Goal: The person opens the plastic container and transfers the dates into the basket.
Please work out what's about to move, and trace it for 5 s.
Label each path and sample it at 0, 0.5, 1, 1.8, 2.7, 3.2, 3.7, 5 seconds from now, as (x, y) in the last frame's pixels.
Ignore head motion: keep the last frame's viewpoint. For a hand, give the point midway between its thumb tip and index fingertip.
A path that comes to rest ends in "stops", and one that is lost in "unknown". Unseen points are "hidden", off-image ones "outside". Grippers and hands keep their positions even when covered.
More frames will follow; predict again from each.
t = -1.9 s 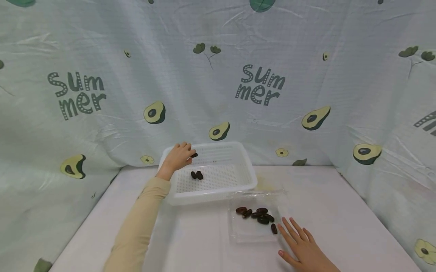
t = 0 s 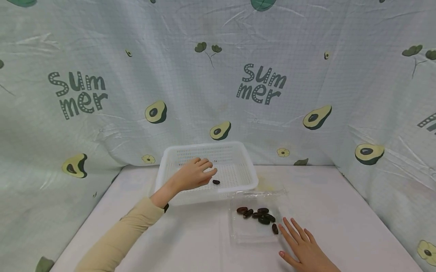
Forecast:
dark brown date: (248, 213) (248, 213) (248, 213) (248, 213) hidden hidden hidden (201, 183)
left hand: (210, 174) (224, 203) (227, 221) (242, 218) (249, 211) (249, 214) (248, 215) (199, 183)
right hand: (273, 237) (273, 237) (273, 238) (273, 239) (273, 239) (272, 239) (273, 237) (270, 220)

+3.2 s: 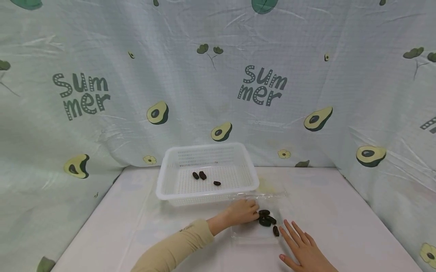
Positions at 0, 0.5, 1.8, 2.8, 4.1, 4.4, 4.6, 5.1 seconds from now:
dark brown date: hidden hidden (202, 183) (200, 151) (195, 169) stops
left hand: (251, 215) (249, 215) (200, 183) (198, 152) (198, 155) (206, 167) (211, 179) (226, 210)
right hand: (274, 240) (275, 238) (272, 221) stops

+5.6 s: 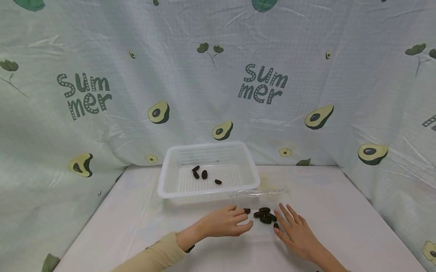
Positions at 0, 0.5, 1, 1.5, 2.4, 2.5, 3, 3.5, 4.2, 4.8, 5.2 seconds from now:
dark brown date: (258, 215) hidden hidden hidden (255, 218) (253, 219) (242, 222) (221, 215) (199, 181) (201, 159) (201, 155)
left hand: (245, 228) (254, 218) (258, 215) (256, 214) (253, 216) (252, 218) (240, 221) (219, 213) (197, 180) (199, 158) (198, 154)

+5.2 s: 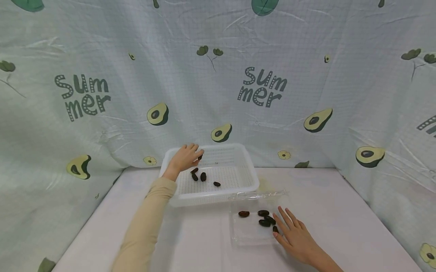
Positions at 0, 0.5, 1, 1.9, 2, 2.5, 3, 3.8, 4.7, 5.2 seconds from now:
dark brown date: (200, 157) (198, 156) (197, 173) stops
left hand: (197, 156) (195, 156) (194, 155) (203, 171) (204, 175) (213, 202) (237, 221) (248, 214) stops

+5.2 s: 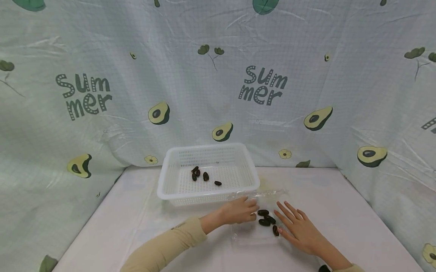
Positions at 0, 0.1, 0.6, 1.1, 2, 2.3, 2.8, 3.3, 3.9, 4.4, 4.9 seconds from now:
reddish-brown date: hidden hidden (238, 223) (214, 201) (210, 150) (208, 156) (210, 159) (218, 173) stops
left hand: (246, 217) (246, 216) (238, 220) (212, 201) (208, 152) (204, 158) (207, 161) (209, 160) (215, 164) (220, 187) (236, 222)

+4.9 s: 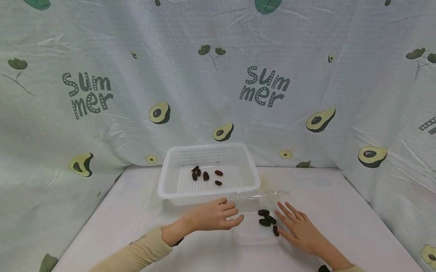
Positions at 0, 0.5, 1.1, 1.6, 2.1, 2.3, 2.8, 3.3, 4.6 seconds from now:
large dark date: (264, 222) (264, 222) hidden hidden hidden hidden (263, 218) (250, 222) (191, 156)
left hand: (236, 221) (258, 227) (262, 228) (263, 226) (261, 223) (260, 224) (258, 224) (248, 222) (188, 158)

